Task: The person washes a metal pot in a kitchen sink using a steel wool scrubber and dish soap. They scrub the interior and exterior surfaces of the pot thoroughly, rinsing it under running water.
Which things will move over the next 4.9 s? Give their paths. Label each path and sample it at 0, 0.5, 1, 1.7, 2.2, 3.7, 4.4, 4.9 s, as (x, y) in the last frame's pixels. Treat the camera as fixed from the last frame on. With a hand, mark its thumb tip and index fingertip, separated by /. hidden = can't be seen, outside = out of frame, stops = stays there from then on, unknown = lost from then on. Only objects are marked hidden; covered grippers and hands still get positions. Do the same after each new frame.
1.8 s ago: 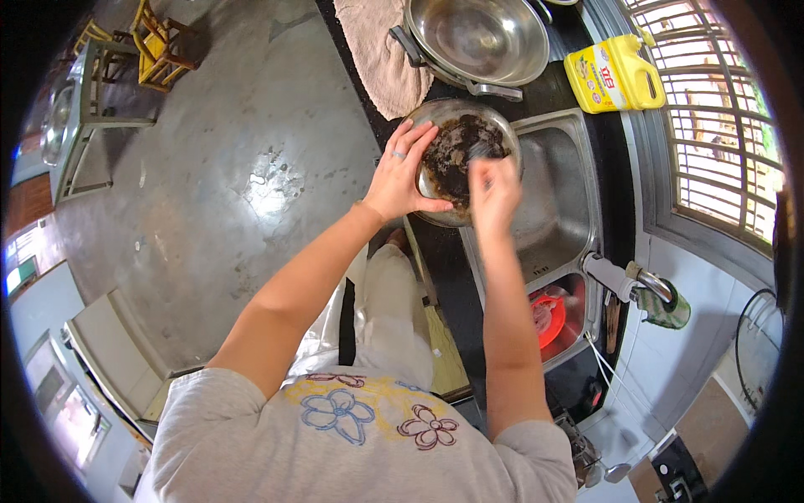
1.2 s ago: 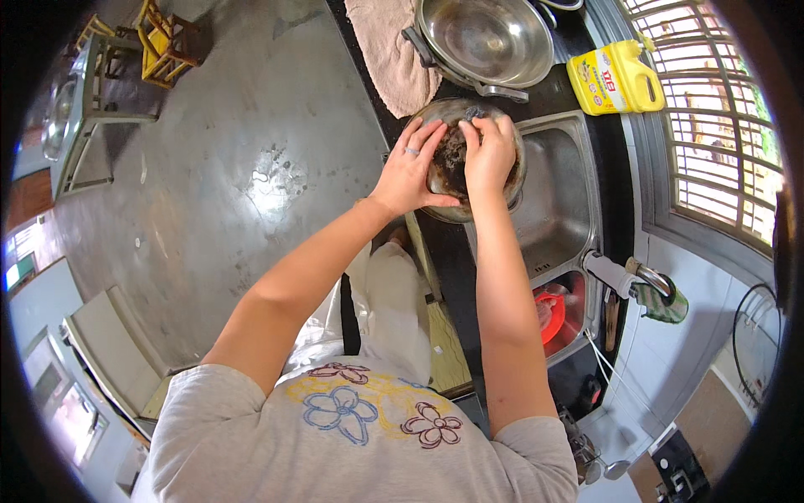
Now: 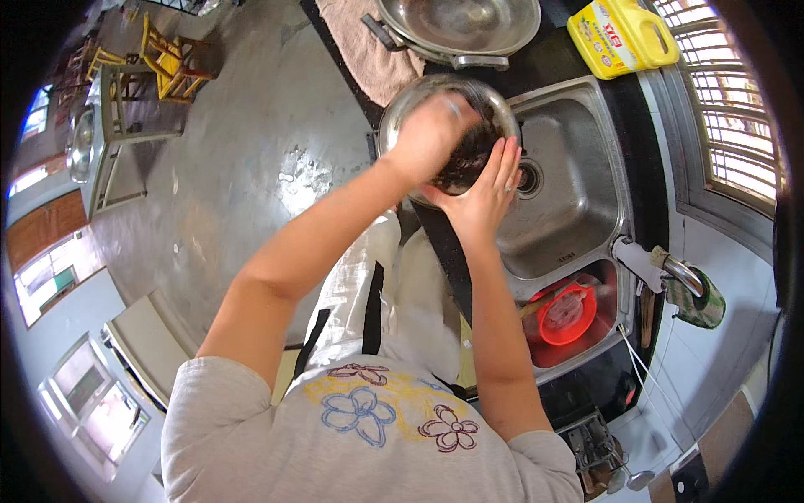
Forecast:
steel wool scrubber: (460, 106) (439, 135) (458, 105) (461, 93) (481, 122) (472, 107) (479, 109) (463, 114)
left hand: (450, 138)/(471, 119) (438, 164)/(455, 145) (450, 141)/(467, 126) (452, 132)/(470, 117) (469, 164)/(486, 132) (459, 167)/(416, 104) (463, 187)/(419, 103) (463, 185)/(418, 104)
right hand: (423, 186)/(506, 140) (433, 186)/(510, 141) (428, 190)/(509, 142) (430, 191)/(507, 142) (468, 179)/(495, 127) (472, 109)/(474, 96) (468, 101)/(486, 94) (463, 104)/(474, 109)

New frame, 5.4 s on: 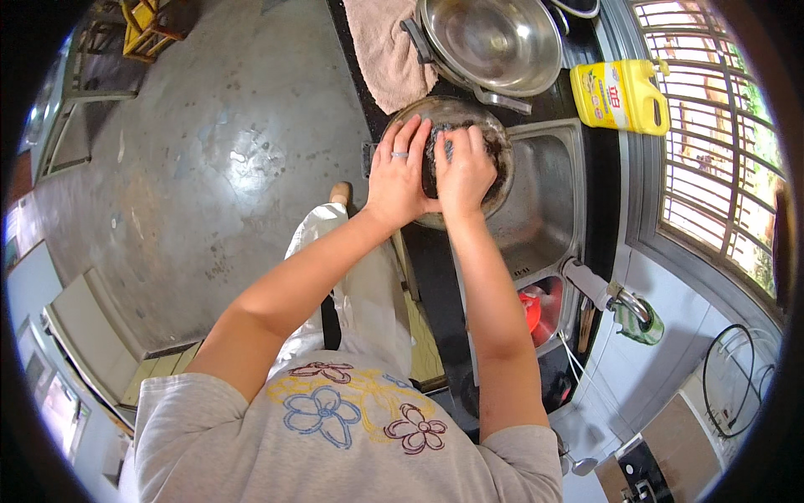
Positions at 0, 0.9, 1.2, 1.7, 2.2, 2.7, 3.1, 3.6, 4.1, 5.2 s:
steel wool scrubber: (450, 145) (477, 141) (453, 138) (445, 189) (443, 157) (446, 188) (457, 195) (464, 202) (515, 149) (453, 190)
left hand: (448, 204)/(425, 121) (445, 206)/(398, 129) (445, 206)/(398, 126) (440, 206)/(394, 126) (440, 208)/(397, 125) (428, 208)/(421, 121) (435, 207)/(440, 127) (438, 211)/(440, 125) (441, 210)/(445, 124) (407, 200)/(443, 133)
right hand: (457, 131)/(466, 135) (461, 136)/(466, 132) (435, 139)/(438, 132) (433, 184)/(437, 178) (424, 158)/(430, 154) (445, 188)/(452, 184) (446, 199)/(454, 194) (467, 191)/(473, 191) (497, 146)/(502, 147) (439, 197)/(446, 191)

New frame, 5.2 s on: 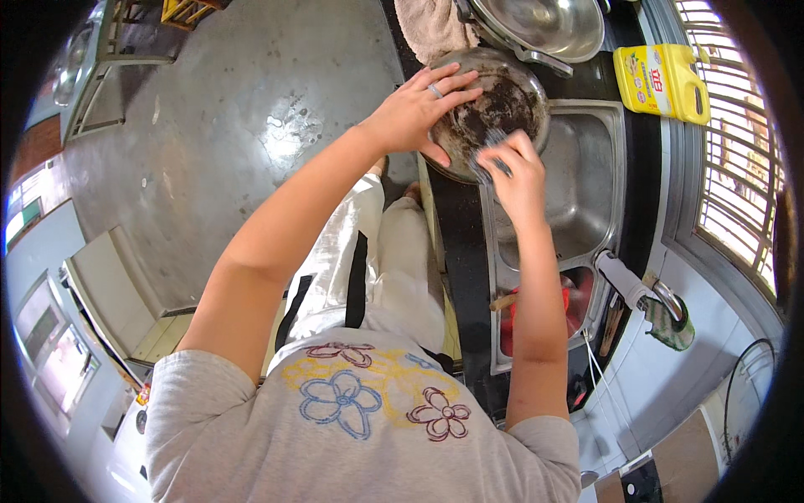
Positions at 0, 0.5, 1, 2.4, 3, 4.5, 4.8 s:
steel wool scrubber: (491, 153) (483, 143) (461, 135) (505, 157) (485, 171) (543, 150) (547, 138)
left hand: (443, 161)/(485, 93) (443, 162)/(489, 99) (444, 163)/(486, 99) (449, 170)/(487, 98) (462, 182)/(485, 96) (474, 183)/(491, 96) unknown
right hand: (476, 160)/(484, 153) (467, 153)/(474, 148) (461, 145)/(466, 139) (494, 150)/(503, 148) (482, 162)/(489, 160) (528, 153)/(534, 152) (533, 134)/(539, 136)

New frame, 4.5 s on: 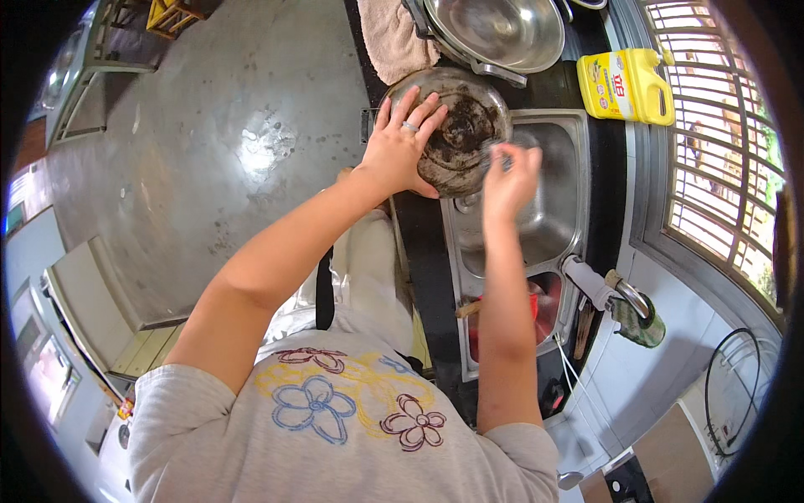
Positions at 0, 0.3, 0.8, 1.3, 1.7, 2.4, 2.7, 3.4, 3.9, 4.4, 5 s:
steel wool scrubber: (498, 156) (501, 144) (442, 154) (496, 104) (470, 131) (453, 168) (435, 135) (438, 166) (446, 103) (462, 134) (457, 91)
right hand: (483, 160)/(488, 158) (487, 142)/(493, 143) (441, 147)/(447, 145) (485, 101)/(494, 102) (459, 152)/(485, 120) (423, 178)/(485, 137) unknown

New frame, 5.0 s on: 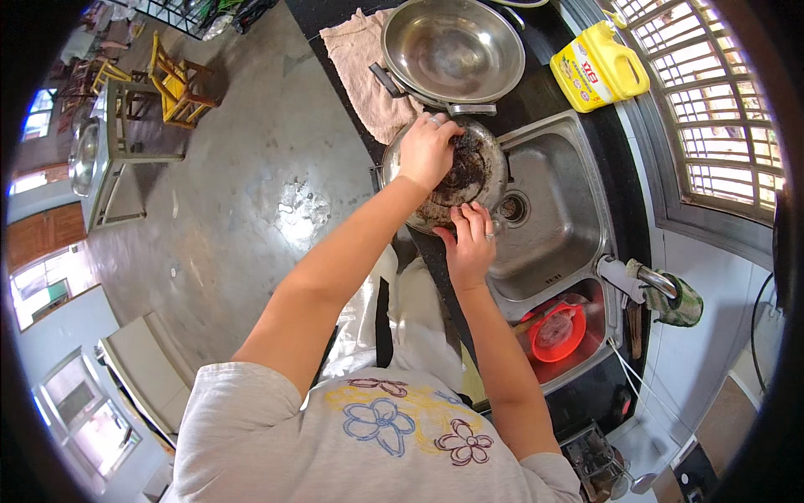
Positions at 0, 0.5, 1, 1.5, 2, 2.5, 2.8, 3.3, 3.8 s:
steel wool scrubber: (450, 136) (475, 198) (478, 162) (460, 163) (478, 146) (469, 196) (461, 172) (442, 166) (452, 169)
left hand: (445, 154)/(458, 145) (462, 188)/(478, 181) (467, 162)/(484, 151) (447, 218)/(437, 149) (453, 222)/(437, 148) (456, 223)/(437, 144) (457, 223)/(432, 144) (453, 216)/(403, 148) (456, 220)/(404, 149)
right hand: (440, 229)/(456, 213) (442, 228)/(457, 215) (443, 228)/(457, 211) (468, 178)/(469, 158) (467, 156)/(477, 150) (463, 190)/(476, 187) (457, 180)/(470, 174) (435, 176)/(447, 167) (445, 179)/(461, 174)

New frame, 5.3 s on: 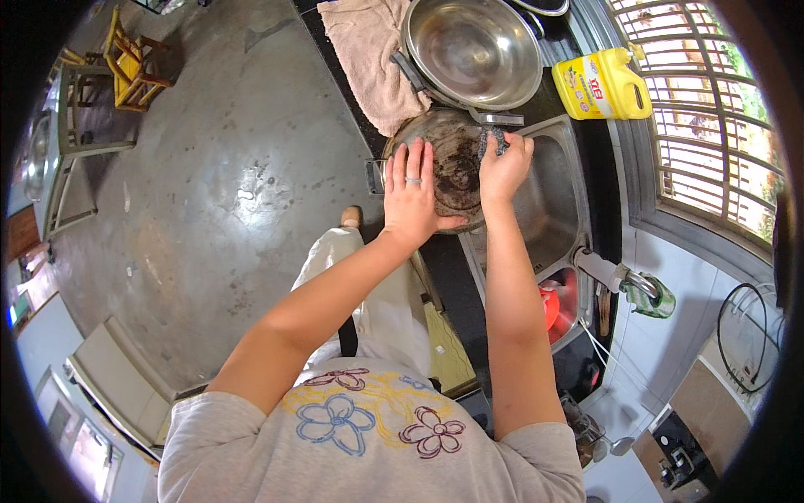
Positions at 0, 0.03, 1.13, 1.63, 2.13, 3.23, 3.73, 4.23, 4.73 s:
steel wool scrubber: (492, 142) (490, 143) (490, 169) (473, 201) (441, 166) (448, 160) (434, 171) (459, 227) (506, 172)
left hand: (456, 222)/(424, 145) (455, 222)/(423, 145) (455, 222)/(452, 176) (451, 221)/(441, 174) (453, 221)/(415, 164) (449, 224)/(412, 154) (437, 227)/(409, 152) (420, 223)/(415, 151) (423, 228)/(442, 156)
right hand: (482, 143)/(494, 143) (478, 144)/(491, 145) (481, 175)/(498, 172) (471, 198)/(486, 193) (442, 165)/(456, 158) (441, 172)/(456, 165) (430, 180)/(441, 173) (444, 226)/(451, 214) (496, 170)/(504, 155)

